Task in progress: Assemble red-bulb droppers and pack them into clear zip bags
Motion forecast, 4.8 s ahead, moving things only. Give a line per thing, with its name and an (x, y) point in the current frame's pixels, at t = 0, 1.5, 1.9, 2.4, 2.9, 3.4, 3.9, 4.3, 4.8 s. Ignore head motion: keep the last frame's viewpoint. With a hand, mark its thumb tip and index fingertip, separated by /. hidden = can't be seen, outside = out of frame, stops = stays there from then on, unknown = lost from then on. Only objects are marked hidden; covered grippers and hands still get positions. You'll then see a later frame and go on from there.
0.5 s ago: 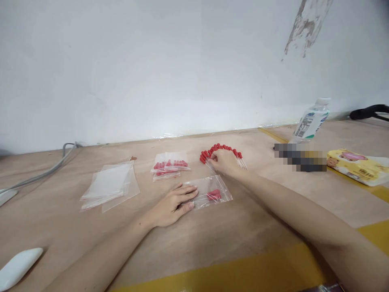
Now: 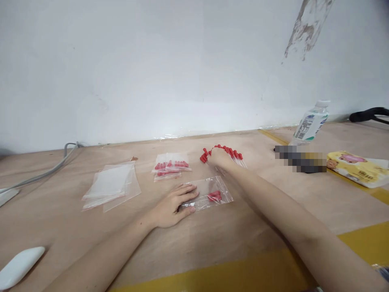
red-bulb dropper: (213, 159) (210, 191) (208, 194) hidden hidden hidden hidden hidden hidden
red-bulb dropper: hidden hidden hidden (209, 162) (212, 154) (232, 172) (212, 190) (206, 190) (207, 190)
right hand: (208, 157)/(209, 159) (221, 188)/(220, 189) (221, 185)/(220, 188) (204, 160)/(207, 159) (210, 152)/(211, 154) (231, 167)/(232, 159) (223, 186)/(224, 185) (222, 186)/(215, 186) (206, 161)/(209, 159)

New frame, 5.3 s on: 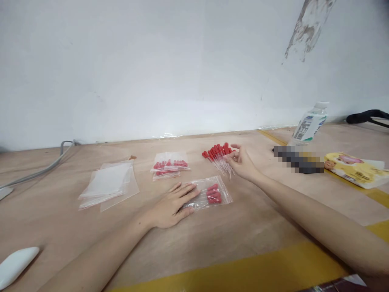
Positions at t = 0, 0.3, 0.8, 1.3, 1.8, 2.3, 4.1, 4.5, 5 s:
clear zip bag: (208, 193) (208, 193) (208, 192) (206, 193) (206, 192) (207, 192) (182, 159) stops
clear zip bag: hidden hidden hidden hidden hidden hidden (111, 176) (180, 195) (199, 197)
red-bulb dropper: (230, 161) (230, 169) (218, 178) (212, 184) (206, 186) hidden hidden hidden hidden
right hand: (224, 155)/(229, 147) (227, 167)/(235, 158) (225, 177)/(223, 173) (218, 181)/(219, 179) (216, 181)/(212, 180) unknown

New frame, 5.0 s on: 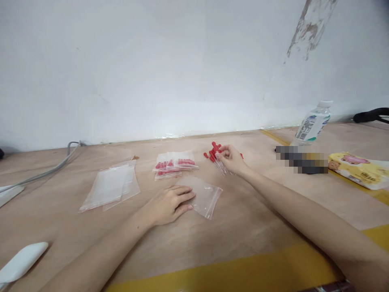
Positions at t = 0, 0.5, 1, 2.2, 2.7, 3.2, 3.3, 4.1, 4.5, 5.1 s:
clear zip bag: (200, 196) (198, 192) (199, 190) stops
red-bulb dropper: (219, 156) (225, 173) (213, 181) (201, 195) stops
red-bulb dropper: hidden hidden hidden (210, 159) (216, 158) (223, 155) (226, 164) (206, 190) (200, 192) (200, 192)
left hand: (191, 206)/(197, 196) (195, 200)/(198, 186) (195, 200)/(196, 183) (189, 201)/(195, 194) (188, 200)/(196, 194) (188, 200)/(197, 192) (189, 200)/(197, 192) (189, 200)/(195, 187) (189, 201)/(196, 191) (188, 202)/(197, 192)
right hand: (216, 153)/(218, 149) (220, 174)/(229, 158) (219, 180)/(222, 177) (218, 175)/(215, 175) (205, 156)/(205, 156) (220, 144)/(222, 145) (227, 151)/(233, 149) (212, 189)/(214, 187) (219, 172)/(218, 173) (220, 142)/(221, 143)

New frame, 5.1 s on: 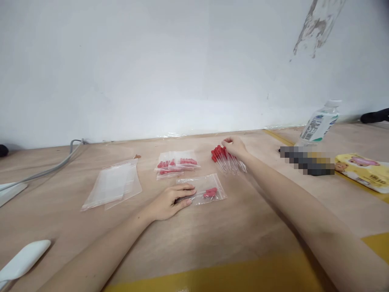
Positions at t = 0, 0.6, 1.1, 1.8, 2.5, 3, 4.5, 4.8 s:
red-bulb dropper: (227, 151) (228, 174) (219, 178) (204, 189) (203, 193) stops
red-bulb dropper: hidden hidden hidden hidden (222, 156) (222, 155) (217, 184) (209, 190)
right hand: (223, 141)/(224, 143) (233, 159)/(234, 164) (226, 167)/(230, 170) (215, 191)/(213, 190) (220, 152)/(223, 154) (220, 151)/(223, 155) (227, 186)/(228, 182) (221, 189)/(221, 186)

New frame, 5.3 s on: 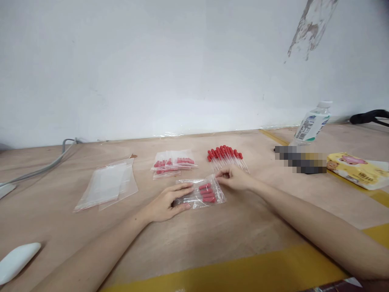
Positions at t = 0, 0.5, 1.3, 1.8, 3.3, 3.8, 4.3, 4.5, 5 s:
clear zip bag: (201, 192) (201, 192) (200, 192) (201, 191) (201, 192) (213, 174) (188, 159) stops
clear zip bag: (100, 187) (100, 187) (100, 187) (100, 187) (100, 187) (100, 187) (102, 185) (121, 181) (176, 168)
red-bulb dropper: hidden (215, 161) (232, 166) (225, 172) (198, 186) hidden hidden hidden hidden
left hand: (189, 206)/(197, 189) (189, 206)/(196, 189) (189, 205)/(196, 190) (189, 205)/(196, 189) (189, 206)/(197, 188) (182, 188)/(185, 177) (131, 171)/(123, 170) unknown
right hand: (216, 178)/(216, 182) (212, 159)/(212, 154) (231, 164)/(240, 157) (225, 168)/(232, 164) (214, 174)/(217, 176) (222, 163)/(220, 165) (196, 157)/(193, 153) (198, 156)/(194, 166) (215, 159)/(218, 162)

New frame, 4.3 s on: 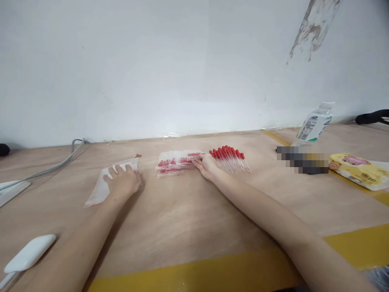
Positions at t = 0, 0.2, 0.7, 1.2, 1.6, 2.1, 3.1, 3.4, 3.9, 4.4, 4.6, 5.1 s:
clear zip bag: (110, 183) (127, 179) (180, 167) (199, 193) (193, 205) (197, 197) (200, 194) (202, 192) (201, 195) (202, 193) stops
red-bulb dropper: hidden hidden (217, 164) (212, 164) (217, 157) (225, 171) (210, 192) (207, 192) (206, 196) (205, 196) (204, 196) (204, 199)
right hand: (199, 157)/(196, 153) (200, 156)/(196, 165) (217, 159)/(220, 162) (208, 157)/(214, 161) (216, 158)/(216, 155) (220, 175)/(230, 157) (215, 196)/(215, 192) (217, 187)/(216, 187) (222, 193)/(220, 189) (217, 197)/(216, 193) (214, 185)/(217, 191) (217, 187)/(220, 188)

